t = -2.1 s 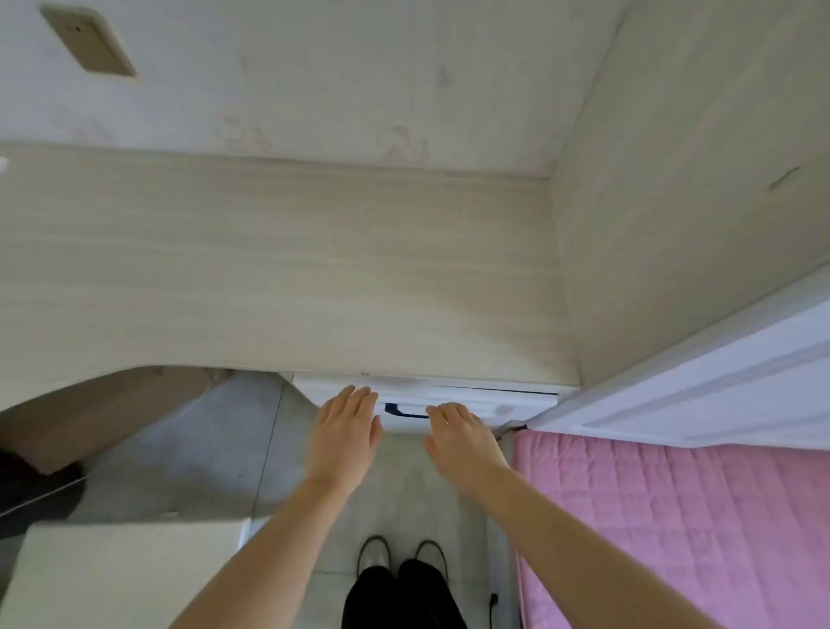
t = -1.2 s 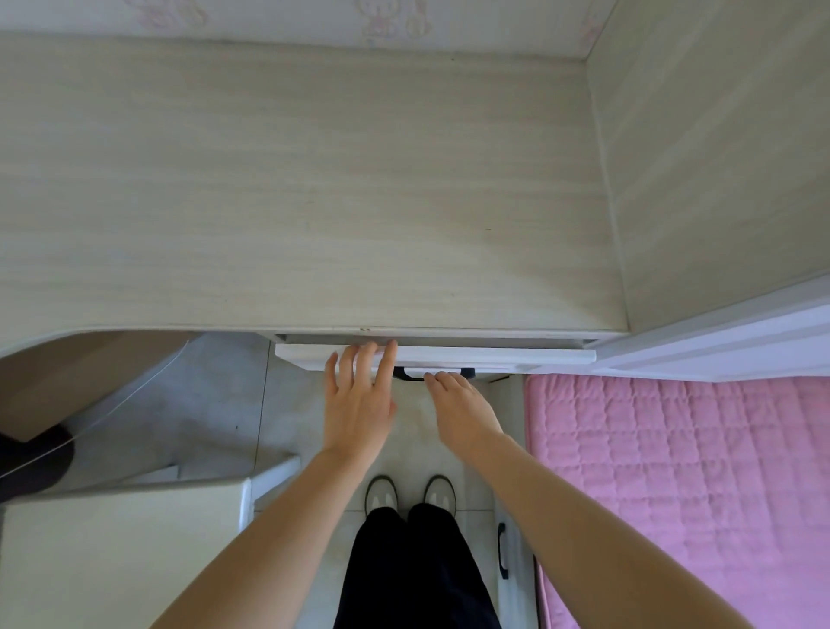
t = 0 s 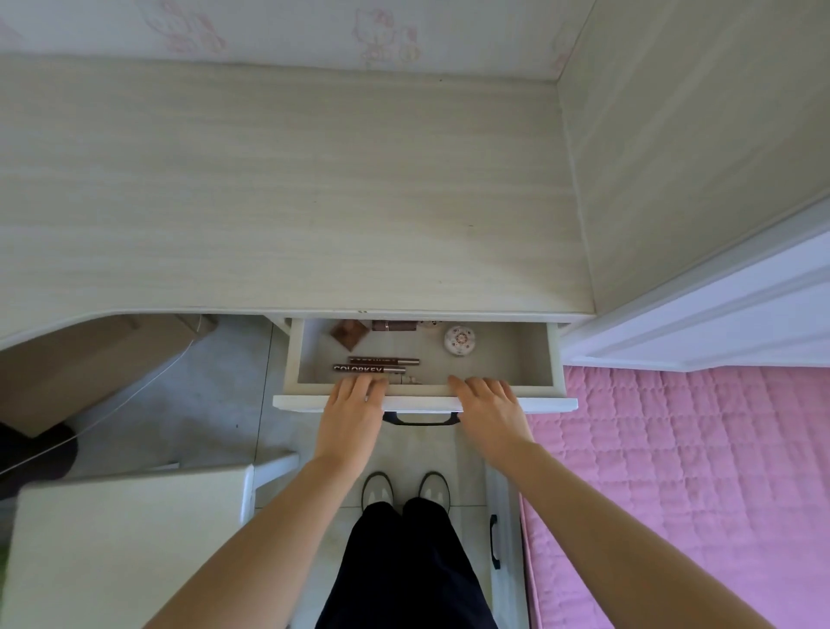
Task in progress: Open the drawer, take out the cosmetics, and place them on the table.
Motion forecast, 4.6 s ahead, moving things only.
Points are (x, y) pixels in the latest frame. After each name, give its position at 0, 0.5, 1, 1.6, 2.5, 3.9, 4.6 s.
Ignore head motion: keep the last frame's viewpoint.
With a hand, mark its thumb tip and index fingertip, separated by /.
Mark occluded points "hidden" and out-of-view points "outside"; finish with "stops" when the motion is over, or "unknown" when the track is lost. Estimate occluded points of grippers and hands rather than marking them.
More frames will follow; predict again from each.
white drawer with black handle: (425, 367) (425, 392) (423, 408) (421, 419) stops
round silver compact with ring: hidden (377, 365) (377, 365) (377, 365) (379, 348) (339, 356) (295, 195)
round pink and blue ornate compact: hidden (433, 372) (433, 372) (433, 372) (424, 364) (443, 345) (359, 206)
left hand: (373, 426)/(377, 394) (368, 502)/(377, 458) (379, 517)/(381, 478) (369, 393)/(366, 378) (395, 372)/(387, 344) (378, 351)/(340, 308) (327, 230)/(307, 195)
right hand: (465, 412)/(453, 373) (476, 470)/(458, 434) (465, 508)/(454, 471) (446, 407)/(449, 392) (433, 398)/(426, 349) (431, 375)/(445, 300) (362, 243)/(372, 186)

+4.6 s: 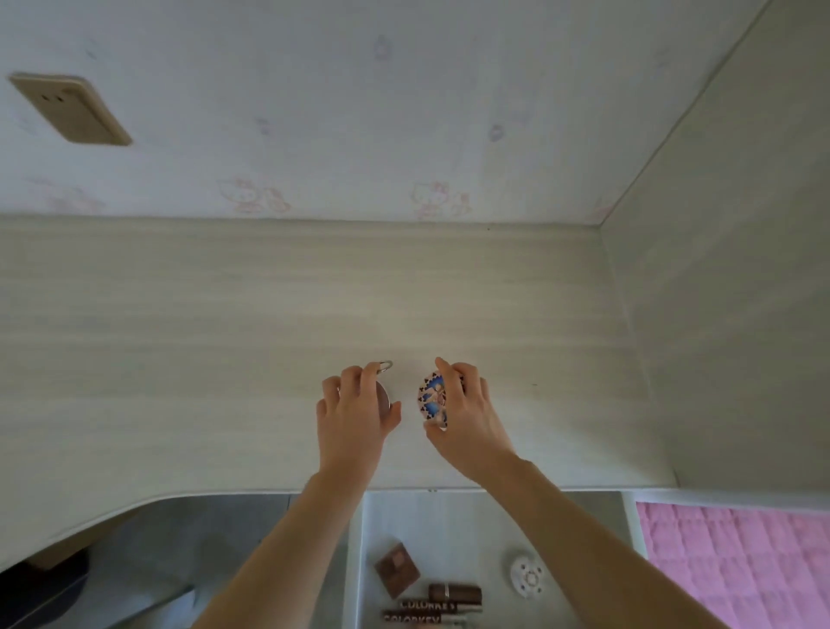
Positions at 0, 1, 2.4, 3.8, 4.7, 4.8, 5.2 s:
round silver compact with ring: (377, 397) (376, 398) (376, 329) stops
round pink and blue ornate compact: (438, 399) (433, 402) (426, 331) stops
square brown eyeshadow palette: (397, 569) (397, 569) (397, 569) (405, 566) (410, 570) (410, 571) (431, 588)
small white floral jar: (527, 575) (527, 575) (527, 575) (526, 575) (519, 592) (520, 593) (530, 595)
left hand: (396, 405)/(375, 368) (392, 432)/(378, 381) (380, 367)/(383, 336) (412, 578)/(400, 537) (413, 576)/(411, 552) (412, 574)/(411, 552) (440, 584)/(421, 556)
right hand: (432, 419)/(441, 359) (429, 433)/(424, 388) (426, 356)/(425, 319) (536, 584)/(535, 555) (507, 606)/(523, 573) (508, 605)/(523, 571) (514, 599)/(520, 565)

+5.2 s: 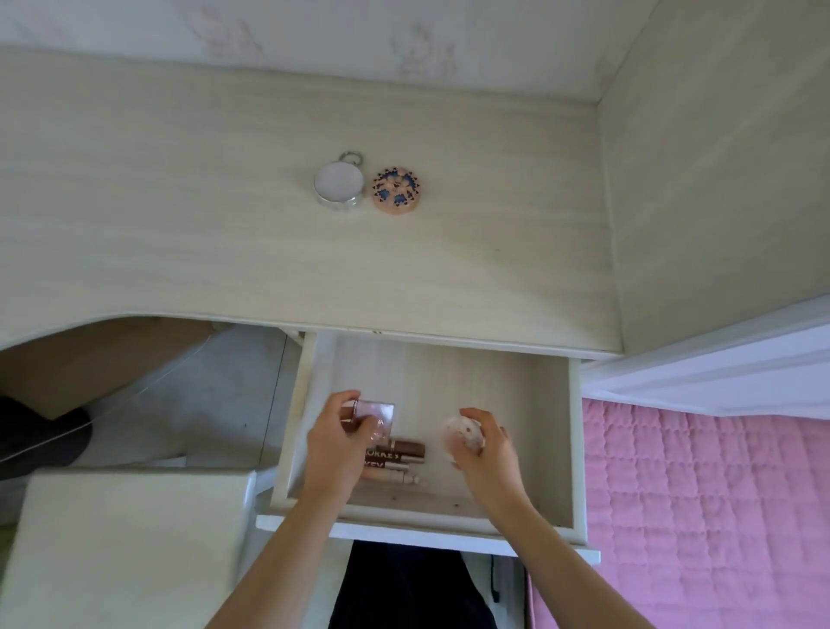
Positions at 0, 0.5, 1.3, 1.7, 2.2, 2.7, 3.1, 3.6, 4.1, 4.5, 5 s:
square brown eyeshadow palette: (370, 420) (359, 381) (335, 282) (336, 287) (337, 284) (337, 246) (338, 234) stops
small white floral jar: (463, 436) (441, 374) (393, 271) (398, 274) (393, 276) (385, 239) (384, 228) stops
left hand: (377, 414)/(362, 392) (359, 373)/(346, 349) (331, 278)/(324, 260) (334, 281)/(321, 263) (348, 309)/(346, 273) (342, 266)/(345, 239) (344, 254)/(346, 228) (340, 268)/(342, 238) (368, 392)/(371, 368) (367, 441)/(369, 441) (374, 440)/(376, 440)
right hand: (446, 435)/(457, 411) (429, 373)/(441, 347) (381, 270)/(395, 248) (391, 268)/(403, 253) (389, 302)/(392, 257) (381, 260)/(381, 224) (382, 248)/(379, 214) (395, 268)/(402, 225) (434, 394)/(430, 360) (429, 456)/(419, 434) (403, 449)/(406, 427)

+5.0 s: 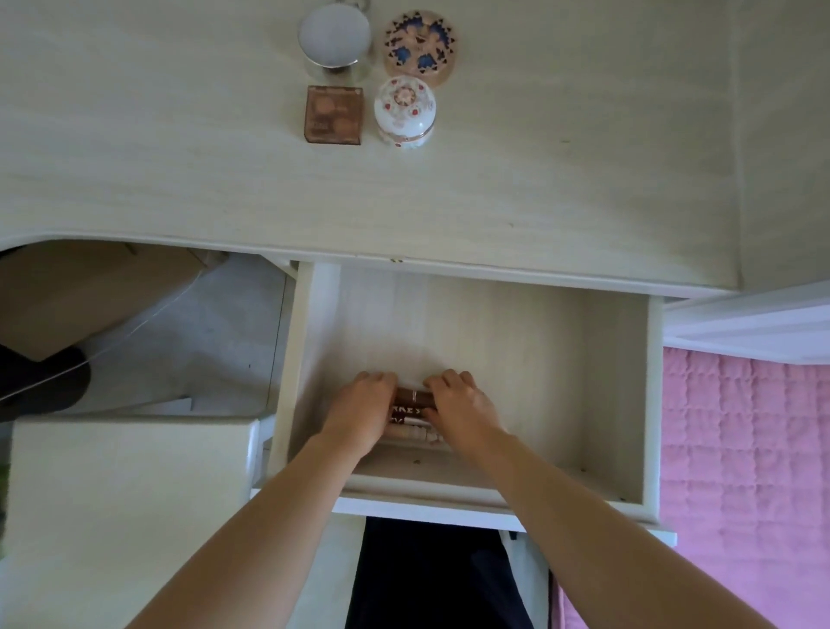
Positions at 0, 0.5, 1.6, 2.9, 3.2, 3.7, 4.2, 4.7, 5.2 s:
pair of slim Colorkey lip gloss tubes: (405, 415) (400, 411) (390, 403) (404, 387) (445, 393) (494, 256) (507, 119) (489, 93) (484, 93)
pink lip gloss and brown lipstick: (415, 398) (437, 393) (420, 428) (510, 423) (569, 420) (608, 267) (580, 117) (546, 81) (519, 92)
left hand: (391, 395)/(392, 394) (376, 403)/(398, 371) (388, 410)/(382, 411) (412, 385)/(424, 381) (457, 394)/(469, 387) (512, 261)/(512, 247) (516, 124)/(520, 116) (490, 94)/(488, 103) (487, 96)/(486, 107)
right hand: (425, 405)/(428, 378) (447, 411)/(442, 385) (410, 438)/(428, 428) (504, 461)/(506, 435) (553, 451)/(545, 419) (567, 277)/(578, 263) (548, 125)/(557, 122) (527, 86)/(539, 88) (514, 72)/(516, 106)

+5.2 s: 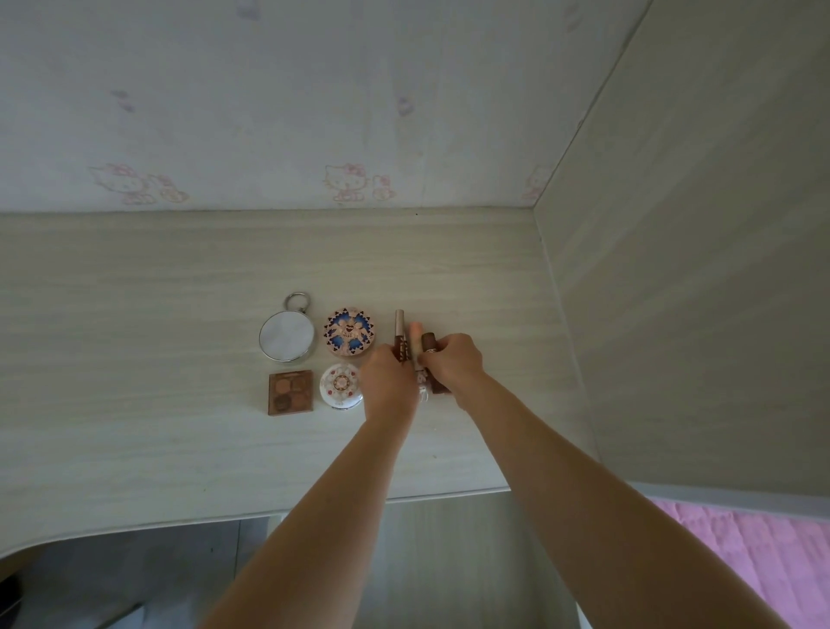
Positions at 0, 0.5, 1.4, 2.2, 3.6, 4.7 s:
white drawer with black handle: (441, 564) (441, 564) (441, 564) (441, 564) (425, 578) (423, 532)
left hand: (402, 360)/(403, 363) (395, 370)/(399, 361) (406, 377)/(411, 368) outside outside (360, 607)/(397, 556)
right hand: (418, 346)/(424, 361) (424, 335)/(426, 358) (454, 375)/(458, 343) outside/(474, 616) outside (499, 585)/(458, 535)

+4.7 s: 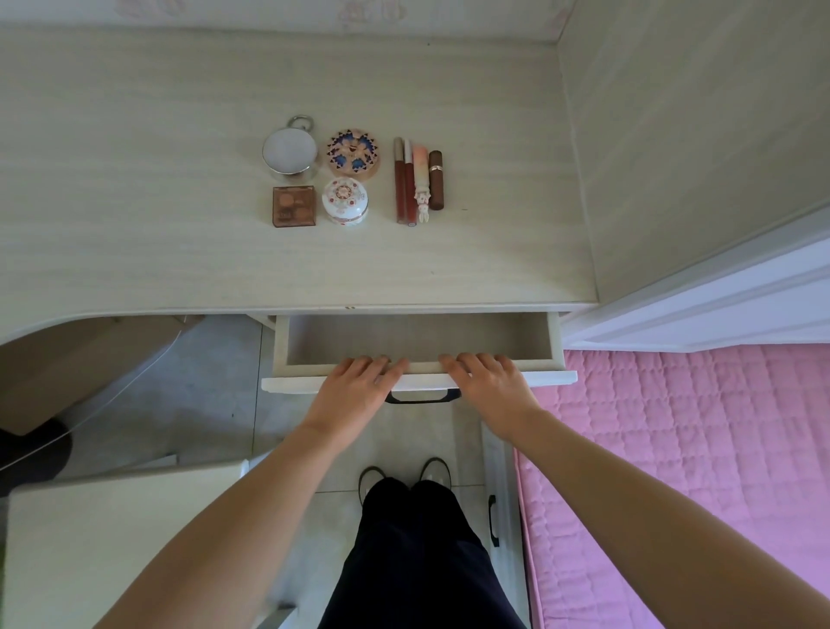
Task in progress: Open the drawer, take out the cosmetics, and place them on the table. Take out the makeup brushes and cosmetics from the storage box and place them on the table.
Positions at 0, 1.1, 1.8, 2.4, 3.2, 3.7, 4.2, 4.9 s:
white drawer with black handle: (419, 355) (418, 343) (417, 340) (416, 329) (427, 325) stops
left hand: (358, 401)/(393, 365) (341, 353)/(342, 368) (344, 346)/(349, 347) (340, 326)/(346, 328) (339, 326)/(343, 326) (386, 371)/(394, 363) (475, 549)/(497, 521) outside
right hand: (485, 394)/(450, 354) (492, 356)/(490, 365) (491, 352)/(487, 342) (498, 338)/(485, 325) (487, 320)/(481, 321) (498, 400)/(501, 384) (524, 610)/(554, 568) outside

